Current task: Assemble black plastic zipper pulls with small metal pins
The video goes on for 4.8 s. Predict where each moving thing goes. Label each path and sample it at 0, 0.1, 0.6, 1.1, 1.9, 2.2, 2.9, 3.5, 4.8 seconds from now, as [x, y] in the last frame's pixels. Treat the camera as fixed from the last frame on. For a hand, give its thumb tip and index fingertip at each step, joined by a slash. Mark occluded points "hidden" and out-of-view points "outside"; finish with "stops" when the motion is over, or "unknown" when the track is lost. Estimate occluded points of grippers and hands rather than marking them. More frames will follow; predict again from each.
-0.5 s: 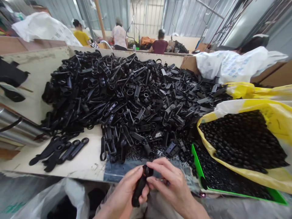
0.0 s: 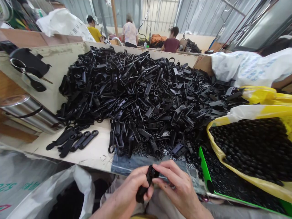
black plastic zipper pull with ring end: [146, 183] [146, 184] [150, 180] [156, 192] [143, 177] [144, 179] [142, 186] [139, 154] [125, 158]
thin metal pick tool: hidden hidden hidden [172, 192] [163, 170] [161, 173] [163, 185] hidden hidden
left hand: [150, 185]/[158, 176] [150, 188]/[157, 179] [159, 178]/[160, 182] [161, 193]/[165, 189] [153, 181]/[149, 170] [152, 180]/[142, 169] [150, 187]/[147, 179] [139, 156]/[139, 154] [136, 155]/[134, 160]
right hand: [157, 176]/[152, 167] [157, 178]/[152, 168] [159, 183]/[154, 171] [159, 194]/[154, 174] [153, 166]/[145, 163] [149, 172]/[142, 165] [147, 184]/[143, 176] [153, 161]/[150, 164] [147, 155]/[142, 155]

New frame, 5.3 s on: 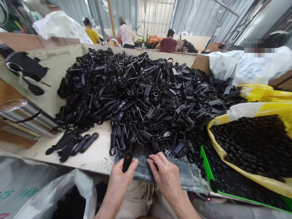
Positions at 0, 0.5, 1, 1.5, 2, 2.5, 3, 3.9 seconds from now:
black plastic zipper pull with ring end: [127, 162] [128, 163] [131, 164] [137, 166] [141, 169] [146, 173] [147, 179] [143, 171]
thin metal pick tool: hidden hidden [163, 165] [165, 170] [169, 173] [172, 182] [163, 182] hidden
small metal pin: hidden hidden [148, 160] [149, 166] [153, 172] [155, 174] [155, 177] [150, 177]
left hand: [139, 157]/[134, 165] [142, 158]/[137, 164] [143, 159]/[139, 166] [148, 162]/[145, 169] [156, 167]/[150, 174] [157, 171]/[145, 182] [156, 187]/[156, 180] [148, 175]/[143, 164]
right hand: [151, 158]/[148, 159] [154, 159]/[150, 160] [151, 159]/[148, 162] [153, 165]/[150, 169] [155, 169]/[153, 174] [158, 175]/[156, 174] [155, 177]/[152, 176] [160, 181]/[152, 179]

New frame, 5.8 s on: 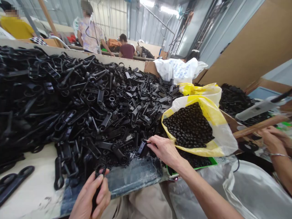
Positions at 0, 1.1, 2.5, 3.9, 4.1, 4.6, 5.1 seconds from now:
black plastic zipper pull with ring end: [98, 183] [71, 197] hidden [123, 190] [117, 190] [115, 212] [124, 199]
flat black plastic clip piece: hidden [111, 189] [120, 179] hidden hidden hidden hidden
thin metal pick tool: [147, 141] hidden hidden [134, 183] [130, 185] [132, 201] [137, 199]
left hand: [107, 173]/[108, 174] [84, 179]/[100, 168] unknown
right hand: [150, 143]/[148, 143] [116, 198]/[112, 186] [115, 190]/[116, 179] [116, 189]/[126, 192] [117, 194]/[120, 195] [115, 212]/[115, 212] [117, 203]/[118, 205]

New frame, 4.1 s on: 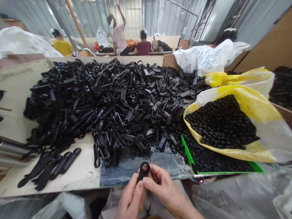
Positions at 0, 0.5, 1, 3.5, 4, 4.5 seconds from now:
black plastic zipper pull with ring end: [143, 174] [143, 192] [148, 183] [66, 159] [70, 167] [70, 167]
black plastic zipper pull with ring end: hidden hidden hidden [115, 145] [141, 165] [114, 180]
thin metal pick tool: [153, 173] [156, 187] [161, 187] hidden hidden hidden
left hand: [138, 183]/[138, 176] [141, 203]/[139, 179] [145, 192]/[142, 179] [63, 166]/[62, 155] [79, 165]/[76, 151] [121, 170]/[123, 161]
right hand: [142, 177]/[145, 180] [141, 192]/[141, 193] [143, 185]/[143, 187] [110, 150]/[110, 142] [148, 156]/[145, 148] [149, 145]/[149, 146]

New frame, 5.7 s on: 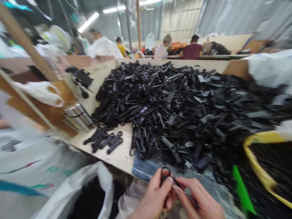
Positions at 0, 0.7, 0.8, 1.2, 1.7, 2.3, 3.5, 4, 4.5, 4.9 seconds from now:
black plastic zipper pull with ring end: [164, 178] [173, 193] [173, 194] [173, 200] [175, 199] [180, 208] [159, 186] [158, 166] [155, 173] [158, 173]
thin metal pick tool: [188, 194] hidden hidden hidden outside outside [186, 196] [190, 193] [194, 189] [197, 187]
left hand: [173, 175]/[171, 179] [180, 205]/[183, 202] [183, 208]/[186, 203] [184, 205]/[186, 207] [185, 204]/[185, 208] [183, 206]/[190, 213] [166, 189]/[162, 181] [156, 166]/[159, 169] [162, 172]/[159, 177] [172, 174]/[165, 182]
right hand: [178, 190]/[174, 184] [186, 193]/[177, 190] [188, 195]/[178, 192] [189, 205]/[177, 196] [186, 203]/[181, 196] [185, 207]/[185, 186] [170, 191]/[165, 178] [194, 176]/[187, 177] [187, 169]/[184, 174] [180, 176]/[177, 179]

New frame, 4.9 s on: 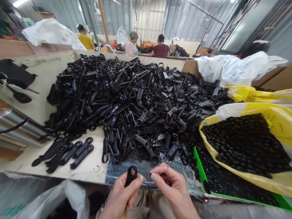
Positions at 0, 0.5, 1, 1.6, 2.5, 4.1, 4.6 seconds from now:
black plastic zipper pull with ring end: [131, 176] [131, 181] [135, 184] [141, 187] [138, 181] [138, 177] [129, 162]
thin metal pick tool: [167, 178] [162, 182] [165, 185] [162, 192] hidden hidden hidden
small metal pin: [150, 175] [145, 180] [147, 180] [150, 185] hidden hidden hidden
left hand: [144, 174]/[139, 183] [146, 176]/[141, 186] [148, 176]/[141, 186] [150, 199]/[151, 184] [142, 184]/[143, 186] [143, 179]/[143, 178] [125, 166]/[124, 159]
right hand: [153, 172]/[151, 176] [147, 179]/[145, 183] [150, 181]/[146, 179] [150, 186]/[148, 184] [149, 195]/[140, 184] [148, 188]/[140, 181] [164, 200]/[159, 196]

